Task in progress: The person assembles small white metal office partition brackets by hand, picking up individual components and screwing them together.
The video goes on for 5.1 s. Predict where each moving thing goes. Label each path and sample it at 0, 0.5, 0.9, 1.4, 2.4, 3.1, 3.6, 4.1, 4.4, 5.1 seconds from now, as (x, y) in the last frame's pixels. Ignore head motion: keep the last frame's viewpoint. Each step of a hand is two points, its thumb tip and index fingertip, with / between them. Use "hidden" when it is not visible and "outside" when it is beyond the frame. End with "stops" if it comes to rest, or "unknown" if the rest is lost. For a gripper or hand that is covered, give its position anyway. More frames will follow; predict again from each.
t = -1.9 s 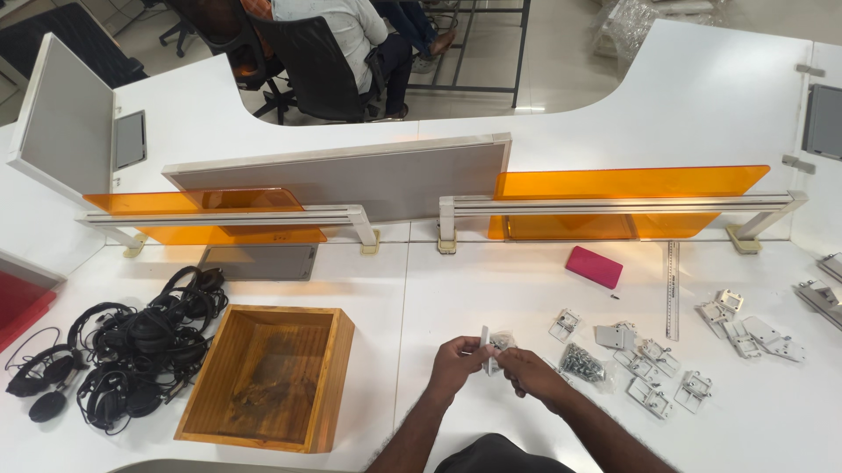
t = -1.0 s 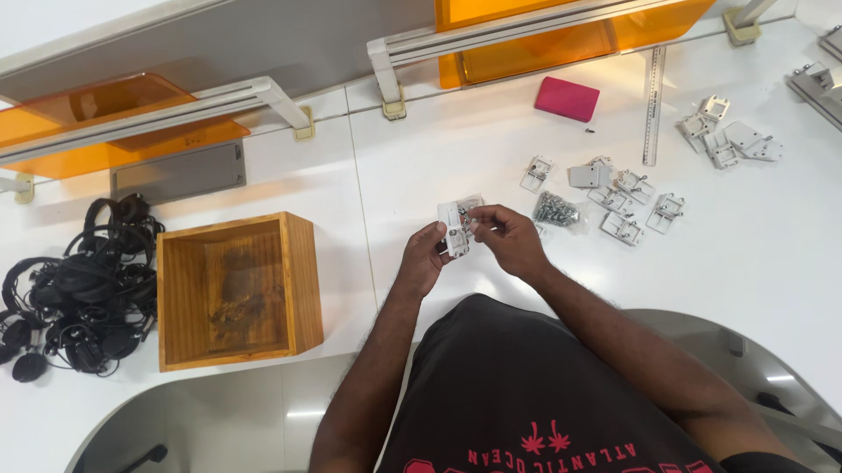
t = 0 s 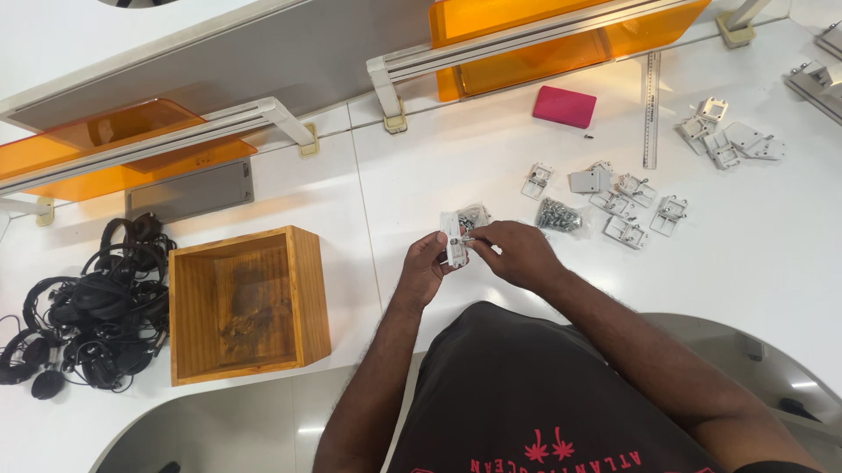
left hand: (440, 234)/(459, 232) (442, 237)/(461, 236) (446, 237)/(465, 236) (449, 237)/(467, 236) (458, 241)/(469, 237) (459, 240)/(469, 237) (453, 236)/(466, 238) (449, 230)/(465, 248) (466, 241)/(473, 244) (454, 230)/(466, 248)
right hand: (471, 246)/(471, 237) (473, 237)/(478, 240) (479, 252)/(480, 241) (480, 251)/(481, 240) (482, 248)/(484, 246) (484, 250)/(482, 243) (483, 255)/(474, 239) (476, 257)/(475, 248) (484, 246)/(490, 255) (481, 258)/(477, 247)

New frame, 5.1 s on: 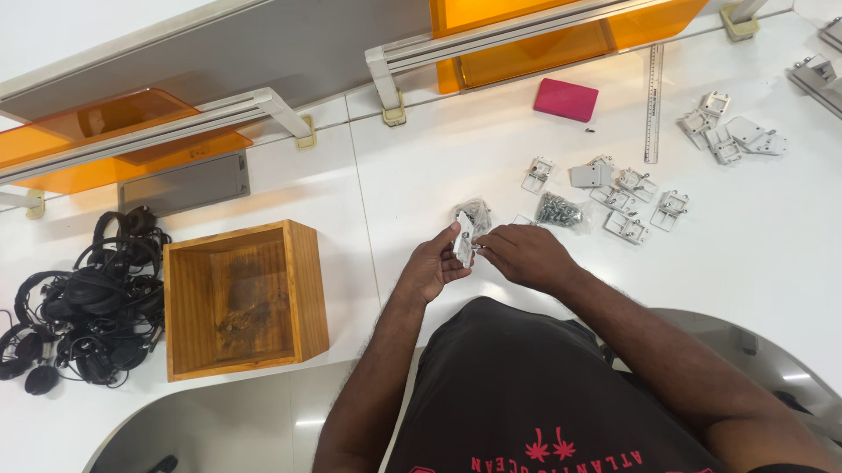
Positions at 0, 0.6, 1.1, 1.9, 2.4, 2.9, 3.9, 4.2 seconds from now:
white metal bracket: (463, 239) (480, 237) (466, 243) (467, 237) (474, 240) (495, 248) (483, 241) (470, 237)
left hand: (455, 225)/(467, 243) (481, 257)/(478, 233) (457, 226)/(470, 247) (456, 224)/(468, 241) (472, 235)/(475, 241) (503, 277)/(494, 231) (482, 261)/(481, 231) (458, 232)/(470, 230)
right hand: (482, 254)/(479, 243) (491, 233)/(485, 254) (479, 262)/(482, 250) (484, 253)/(484, 238) (485, 250)/(490, 253) (499, 253)/(484, 246) (494, 233)/(494, 256) (488, 252)/(489, 236)

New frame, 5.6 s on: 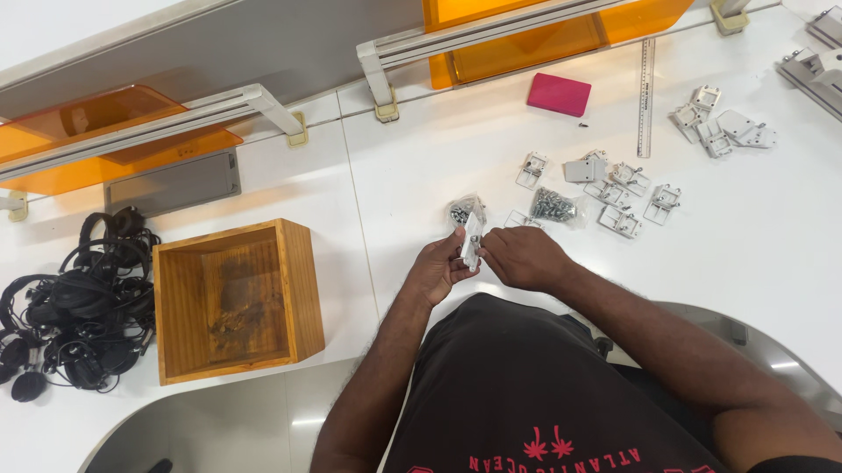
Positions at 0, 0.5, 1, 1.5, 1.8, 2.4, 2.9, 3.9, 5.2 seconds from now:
white metal bracket: (471, 240) (482, 247) (468, 238) (471, 240) (466, 242) (511, 223) (514, 183) stops
white metal bracket: (713, 138) (713, 138) (713, 138) (713, 138) (713, 138) (713, 138) (713, 138) (698, 160) (413, 287)
left hand: (458, 229)/(475, 242) (484, 269)/(481, 227) (465, 245)/(470, 222) (468, 249)/(474, 225) (461, 236)/(473, 235) (462, 267)/(460, 267) (506, 257)/(497, 258) (562, 253)/(547, 252) (411, 275)/(416, 274)
right hand: (480, 254)/(489, 250) (489, 242)/(493, 258) (484, 242)/(492, 245) (482, 238)/(489, 253) (478, 242)/(484, 254) (522, 219)/(523, 237) (601, 195)/(597, 201) (691, 173)/(702, 166) (453, 222)/(450, 217)

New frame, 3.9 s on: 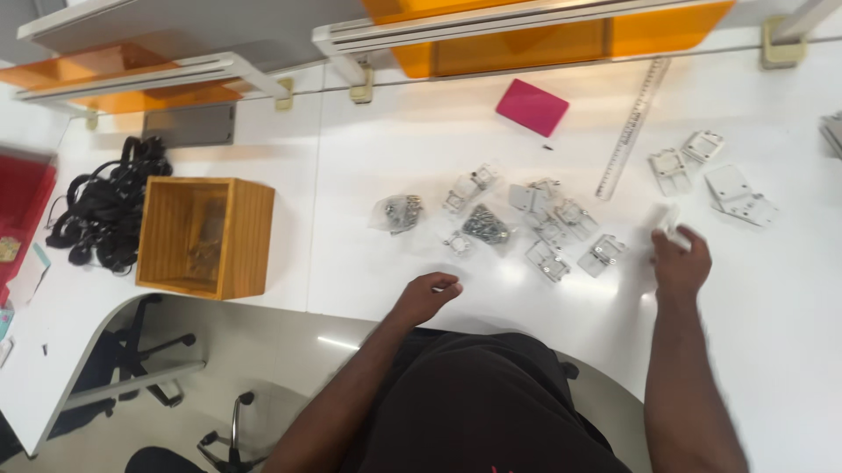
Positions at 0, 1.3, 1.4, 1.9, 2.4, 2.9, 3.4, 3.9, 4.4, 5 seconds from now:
white metal bracket: (668, 221) (315, 283) (318, 283) (328, 260) (347, 231) (346, 233) (346, 243) (351, 248) (358, 233) (350, 249)
small metal screw: hidden hidden hidden (381, 226) (379, 226) (346, 233) (347, 243) (352, 245) (367, 235) (351, 247)
left hand: (458, 288)/(454, 281) (311, 273)/(327, 270) (313, 273)/(330, 270) (313, 245)/(346, 248) (323, 216)/(367, 218) (333, 218)/(369, 218) (335, 224)/(367, 227) (341, 225)/(370, 232) (341, 213)/(375, 221) (346, 219)/(373, 238)
right hand: (650, 234)/(672, 228) (382, 228)/(384, 221) (380, 228)/(383, 221) (380, 228)/(384, 223) (383, 224)/(384, 225) (345, 244)/(354, 229) (344, 250)/(352, 234) (347, 252)/(358, 251) (371, 233)/(371, 248) (349, 252)/(357, 248)

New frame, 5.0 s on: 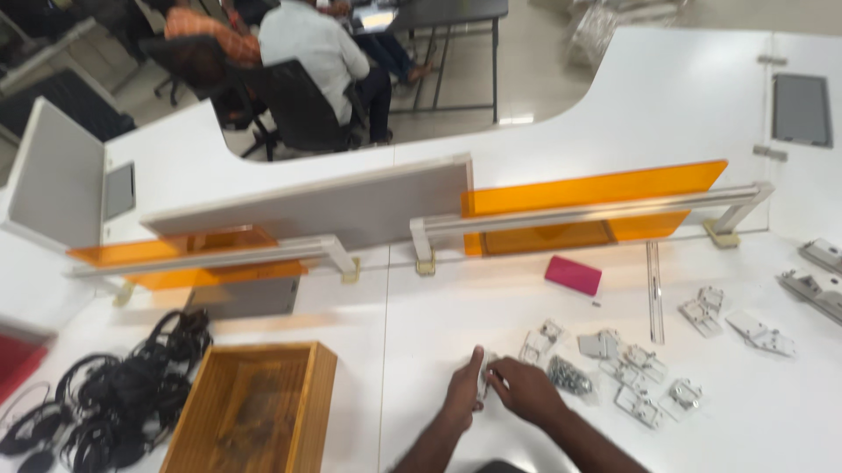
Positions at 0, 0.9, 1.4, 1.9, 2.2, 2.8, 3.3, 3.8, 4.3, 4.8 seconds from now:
left hand: (478, 348)/(493, 369) (476, 349)/(496, 369) (484, 350)/(493, 372) (487, 357)/(490, 387) (488, 362)/(486, 364) (488, 358)/(488, 370) (489, 360)/(492, 380) (486, 364)/(491, 392) (495, 367)/(498, 379) (496, 372)/(494, 380)
right hand: (489, 377)/(491, 375) (491, 366)/(494, 383) (493, 370)/(499, 384) (491, 386)/(497, 386) (499, 376)/(492, 395) (497, 372)/(498, 394) (496, 378)/(500, 394) (494, 395)/(499, 391) (502, 378)/(505, 398) (499, 384)/(507, 401)

